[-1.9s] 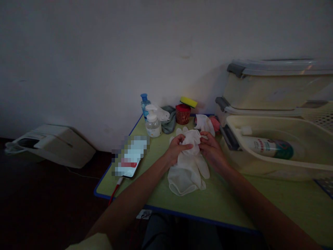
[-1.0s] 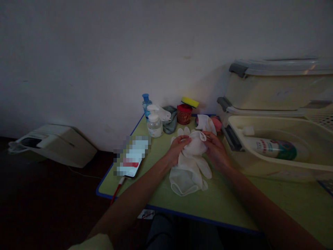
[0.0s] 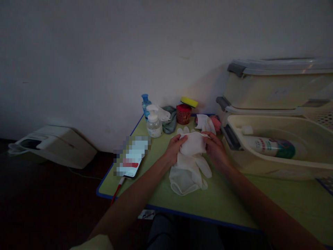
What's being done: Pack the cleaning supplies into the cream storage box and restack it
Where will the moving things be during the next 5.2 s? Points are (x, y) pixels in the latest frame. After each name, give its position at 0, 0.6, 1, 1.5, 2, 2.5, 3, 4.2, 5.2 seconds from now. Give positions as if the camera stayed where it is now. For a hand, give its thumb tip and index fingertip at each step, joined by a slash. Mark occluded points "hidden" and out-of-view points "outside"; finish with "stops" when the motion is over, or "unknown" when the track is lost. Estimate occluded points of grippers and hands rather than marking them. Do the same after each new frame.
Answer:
white latex glove: (194, 149) (189, 152) (187, 145) (190, 121) (191, 118) (209, 123) (214, 139) (204, 108) (187, 160)
left hand: (191, 135)/(187, 137) (188, 133)/(185, 134) (182, 114)/(180, 120) (183, 77)/(179, 90) (187, 72)/(181, 86) (212, 99)/(223, 96) (211, 93)/(201, 113) (187, 97)/(181, 94) (173, 188)/(176, 181)
right hand: (202, 138)/(202, 134) (197, 138)/(203, 142) (199, 126)/(203, 129) (213, 90)/(217, 92) (217, 84)/(224, 86) (214, 86)/(211, 74) (215, 99)/(220, 81) (226, 104)/(230, 98) (196, 194)/(193, 183)

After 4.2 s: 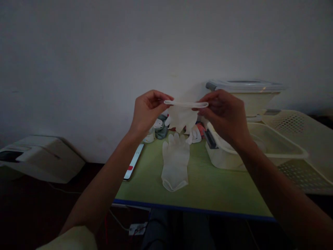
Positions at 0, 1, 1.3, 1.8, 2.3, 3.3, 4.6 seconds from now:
white latex glove: (183, 115) (176, 159) (176, 160) (177, 160) (177, 159) (177, 159) (182, 120)
white latex glove: (175, 162) (175, 162) (175, 162) (175, 162) (176, 163) (176, 162) (181, 122)
left hand: (172, 108)/(168, 105) (164, 185)/(167, 179) (165, 185)/(167, 185) (163, 183)/(167, 185) (163, 183)/(168, 180) (160, 181)/(167, 179) (167, 98)/(169, 99)
right hand: (197, 113)/(199, 109) (183, 187)/(181, 178) (183, 187)/(181, 183) (189, 188)/(183, 188) (188, 187)/(181, 189) (189, 186)/(183, 185) (200, 97)/(197, 100)

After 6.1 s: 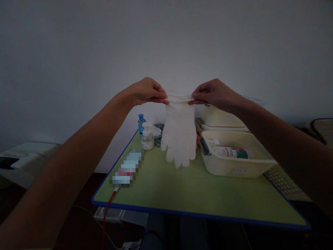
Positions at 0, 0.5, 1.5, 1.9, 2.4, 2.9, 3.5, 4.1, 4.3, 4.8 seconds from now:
white latex glove: (180, 131) (179, 126) (177, 126) (178, 137) (178, 124) (172, 166) (173, 171) stops
white latex glove: (179, 133) (178, 129) (176, 128) (178, 139) (178, 125) (172, 167) (173, 172) stops
right hand: (189, 97)/(193, 98) (188, 104)/(191, 105) (191, 99)/(195, 97) (188, 108)/(193, 104) (190, 121)/(191, 120) (191, 193)/(184, 194) (192, 201)/(185, 202) (190, 185)/(183, 187) (182, 164)/(175, 166) (167, 159)/(161, 155)

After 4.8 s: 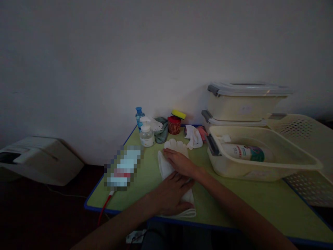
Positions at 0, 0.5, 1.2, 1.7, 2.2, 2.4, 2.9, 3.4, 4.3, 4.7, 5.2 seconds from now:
left hand: (194, 208)/(196, 181) (182, 181)/(185, 177) (159, 150)/(160, 144) (160, 149)/(160, 143) (160, 150)/(161, 146) (160, 149)/(161, 151) (161, 147)/(161, 150) (187, 166)/(183, 152) (167, 142)/(169, 141) (166, 143)/(168, 143) (172, 142)/(173, 140)
right hand: (169, 158)/(162, 153) (164, 166)/(160, 155) (163, 204)/(165, 204) (163, 215)/(168, 215) (163, 220)/(164, 217) (163, 221)/(162, 216) (163, 226)/(161, 216) stops

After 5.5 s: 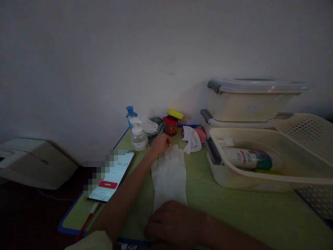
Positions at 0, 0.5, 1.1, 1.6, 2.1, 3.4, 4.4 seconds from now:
left hand: (166, 143)/(169, 143) (167, 144)/(168, 140) (166, 143)/(167, 143) (164, 142)/(166, 142) (163, 142)/(167, 141) (166, 142)/(167, 142) (173, 145)/(176, 144)

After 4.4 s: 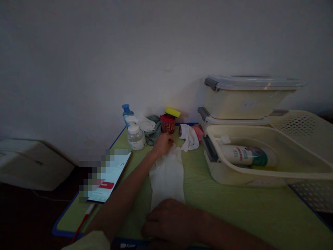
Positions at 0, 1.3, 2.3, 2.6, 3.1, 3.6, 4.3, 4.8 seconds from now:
left hand: (171, 143)/(173, 143) (170, 143)/(171, 143) (169, 141)/(172, 142) (171, 143)/(171, 143) (171, 147)/(174, 141) (178, 147)/(179, 148) stops

